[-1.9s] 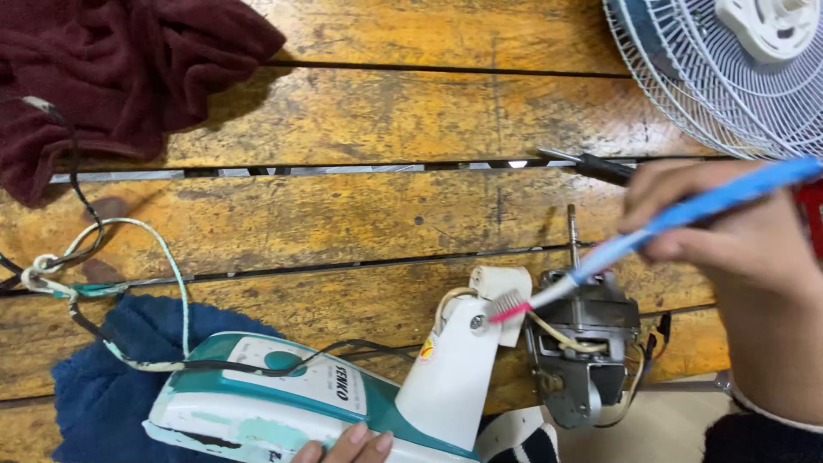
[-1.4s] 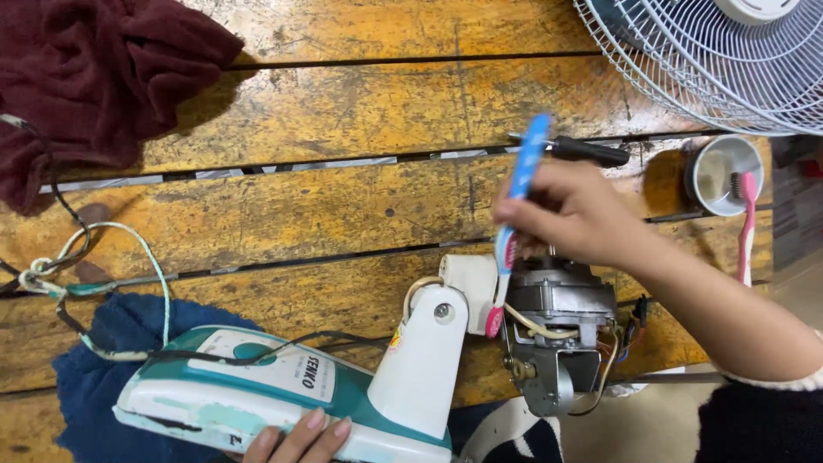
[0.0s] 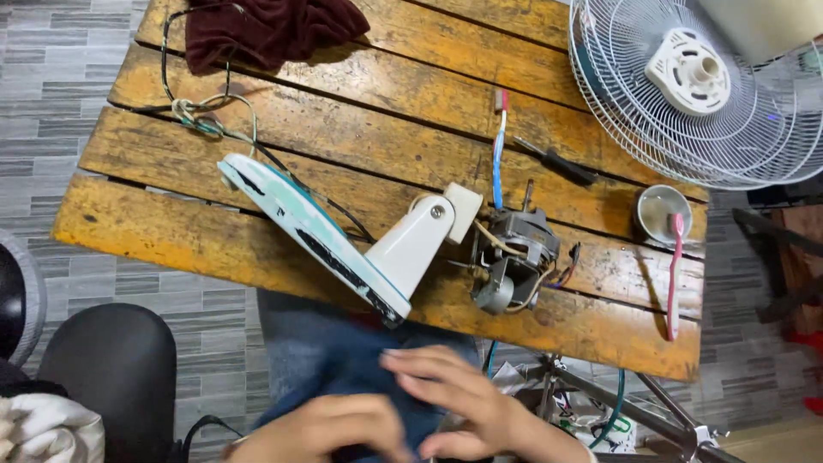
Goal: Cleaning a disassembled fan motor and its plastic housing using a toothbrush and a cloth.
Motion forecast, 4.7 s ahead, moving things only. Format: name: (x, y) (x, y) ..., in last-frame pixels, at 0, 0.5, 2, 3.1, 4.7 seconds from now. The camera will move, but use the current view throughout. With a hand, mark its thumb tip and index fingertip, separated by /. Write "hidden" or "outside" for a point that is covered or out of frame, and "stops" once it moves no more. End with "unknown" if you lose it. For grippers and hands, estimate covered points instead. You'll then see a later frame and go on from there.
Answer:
blue cloth: (366, 379) (468, 409) (503, 234) (398, 229) outside
left hand: outside (432, 424)/(439, 429) (358, 270)/(356, 257) (374, 273)/(371, 254) outside/(520, 427)
right hand: (434, 448)/(406, 381) (488, 427)/(481, 407) (526, 178)/(542, 172) (417, 250)/(387, 228) outside

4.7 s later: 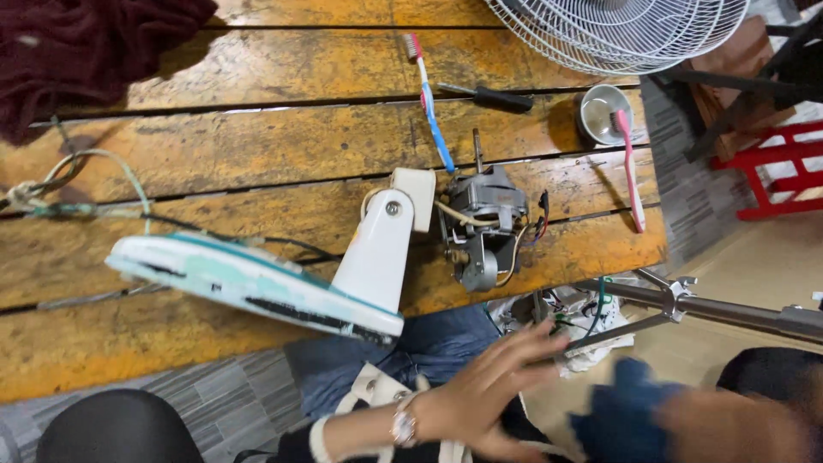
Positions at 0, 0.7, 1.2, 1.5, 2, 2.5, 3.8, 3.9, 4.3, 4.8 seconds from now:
blue cloth: (624, 414) (321, 368) (359, 324) (374, 298) (386, 279) (386, 283) (420, 359) (431, 355) (459, 360) (465, 345)
white and teal fan base with attached motor: (373, 264) (373, 264) (362, 255) (365, 248) (365, 247) (366, 248) (371, 262) stops
left hand: (527, 458)/(553, 383) (320, 368)/(326, 364) (325, 339)/(335, 285) (329, 308)/(336, 285) (345, 283)/(346, 281) (342, 284)/(347, 286) (426, 396)/(438, 392) (454, 399)/(466, 393) (375, 367)/(382, 332) (402, 335)/(339, 304)
right hand: (575, 392)/(609, 392) (406, 317)/(380, 300) (411, 287)/(378, 256) (420, 235)/(404, 194) (433, 232)/(407, 185) (427, 226)/(410, 184) (461, 356)/(438, 336) (464, 344)/(441, 327) (482, 338)/(467, 330) (495, 341)/(477, 321)

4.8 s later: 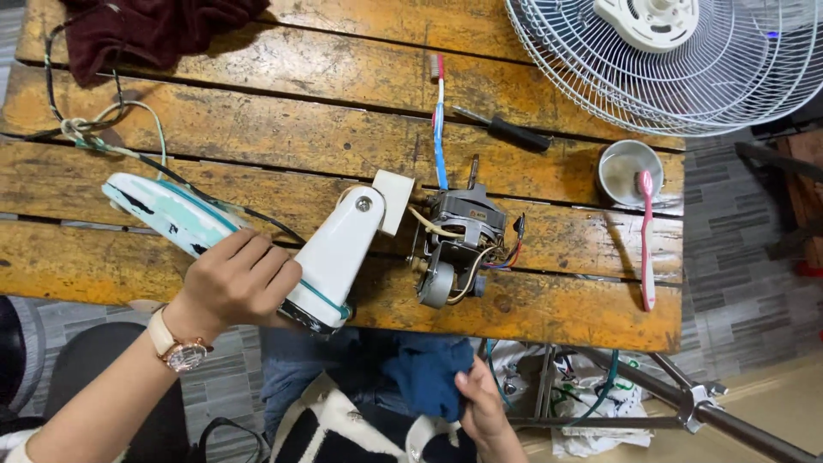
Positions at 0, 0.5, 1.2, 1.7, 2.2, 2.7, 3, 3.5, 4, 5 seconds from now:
blue cloth: (428, 373) (433, 353) (448, 302) (456, 256) (423, 258) (395, 243) (393, 247) (386, 241) (384, 244) (370, 229)
white and teal fan base with attached motor: (334, 252) (367, 256) (306, 186) (295, 154) (275, 121) (284, 128) (288, 124) (283, 121) stops
left hand: (320, 326)/(278, 281) (384, 363)/(315, 282) (216, 191)/(200, 210) (206, 85)/(207, 117) (214, 94)/(192, 13) (199, 98)/(212, 56) (201, 95)/(212, 34) (204, 99)/(204, 14) (203, 102)/(203, 18) (199, 98)/(210, 31)
right hand: (458, 378)/(449, 354) (457, 351)/(456, 330) (473, 298)/(486, 282) (507, 210)/(514, 196) (423, 191)/(434, 173) (376, 157)/(351, 128) (387, 170)/(367, 145) (354, 134)/(327, 106) (350, 137)/(333, 115) (352, 156)/(339, 122)

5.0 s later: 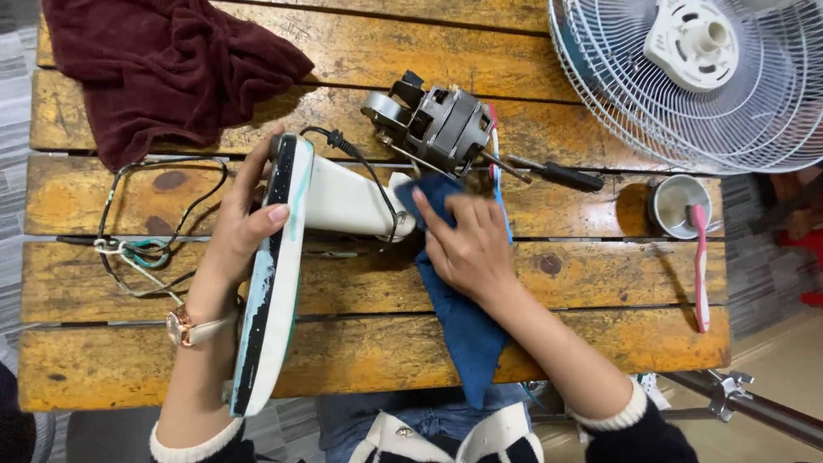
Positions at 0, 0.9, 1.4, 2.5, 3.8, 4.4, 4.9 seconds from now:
blue cloth: (460, 309) (469, 283) (452, 308) (435, 274) (488, 276) (431, 273) (462, 241)
white and teal fan base with attached motor: (343, 199) (335, 196) (344, 194) (332, 189) (323, 181) (327, 187) (330, 180)
left hand: (287, 209)/(274, 122) (270, 193)/(255, 142) (285, 202)/(268, 142) (247, 184)/(258, 152) (238, 169)/(281, 175) (248, 175)/(274, 147) (244, 164)/(268, 140)
right hand: (429, 233)/(414, 200) (508, 265)/(496, 236) (445, 220)/(442, 209) (432, 196)/(417, 205) (438, 215)/(430, 222) (420, 213)/(414, 191) (504, 223)/(489, 208)

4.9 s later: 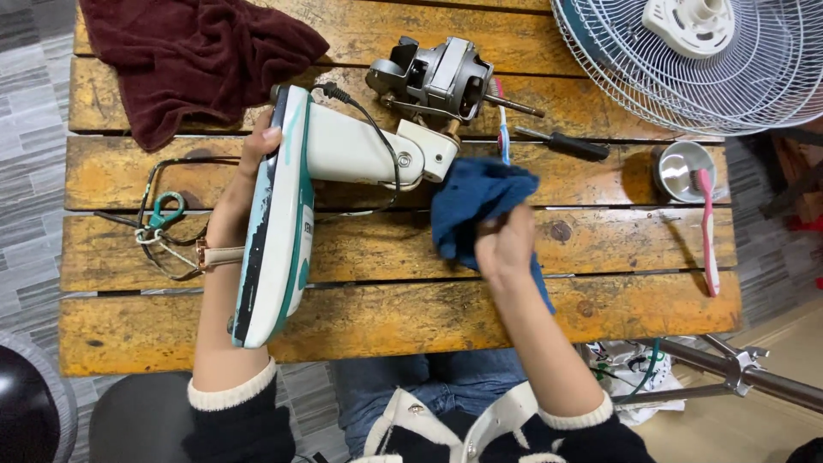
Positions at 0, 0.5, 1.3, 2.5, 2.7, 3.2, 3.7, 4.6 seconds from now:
blue cloth: (476, 208) (497, 237) (446, 229) (446, 226) (451, 228) (489, 267) (462, 329) (453, 315)
white and teal fan base with attached motor: (350, 148) (352, 145) (351, 151) (358, 156) (355, 154) (358, 244) (381, 256) (374, 252)
left hand: (273, 128)/(292, 113) (279, 127)/(295, 111) (279, 130)/(298, 117) (287, 139)/(295, 115) (286, 145)/(287, 114) (271, 253)/(284, 178) (318, 246)/(345, 187) (313, 239)/(347, 183)
right hand: (515, 188)/(500, 175) (436, 179)/(439, 170) (443, 178)/(441, 192) (452, 166)/(444, 169) (444, 170)/(441, 172) (453, 296)/(461, 290) (470, 354)/(467, 338) (465, 300)/(463, 291)

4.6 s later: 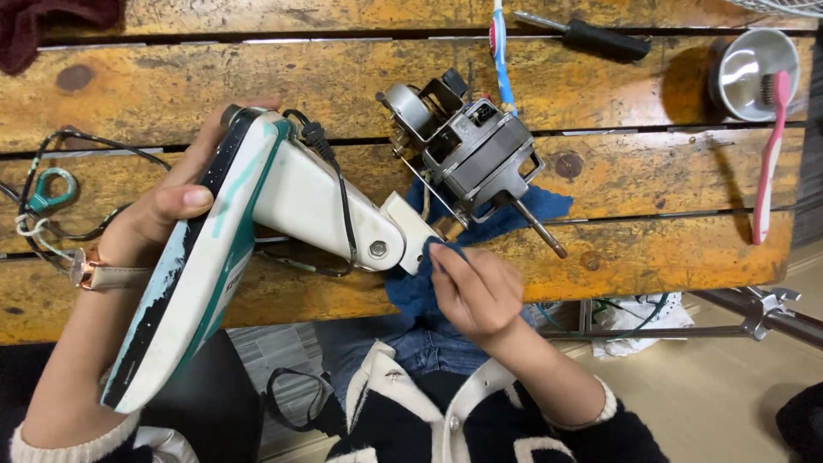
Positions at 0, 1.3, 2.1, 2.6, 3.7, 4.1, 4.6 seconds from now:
right hand: (440, 261)/(438, 250) (449, 283)/(464, 265) (459, 255)/(460, 251) (458, 257)/(465, 256) (456, 257)/(461, 252) (470, 258)/(475, 242) (449, 269)/(436, 242)

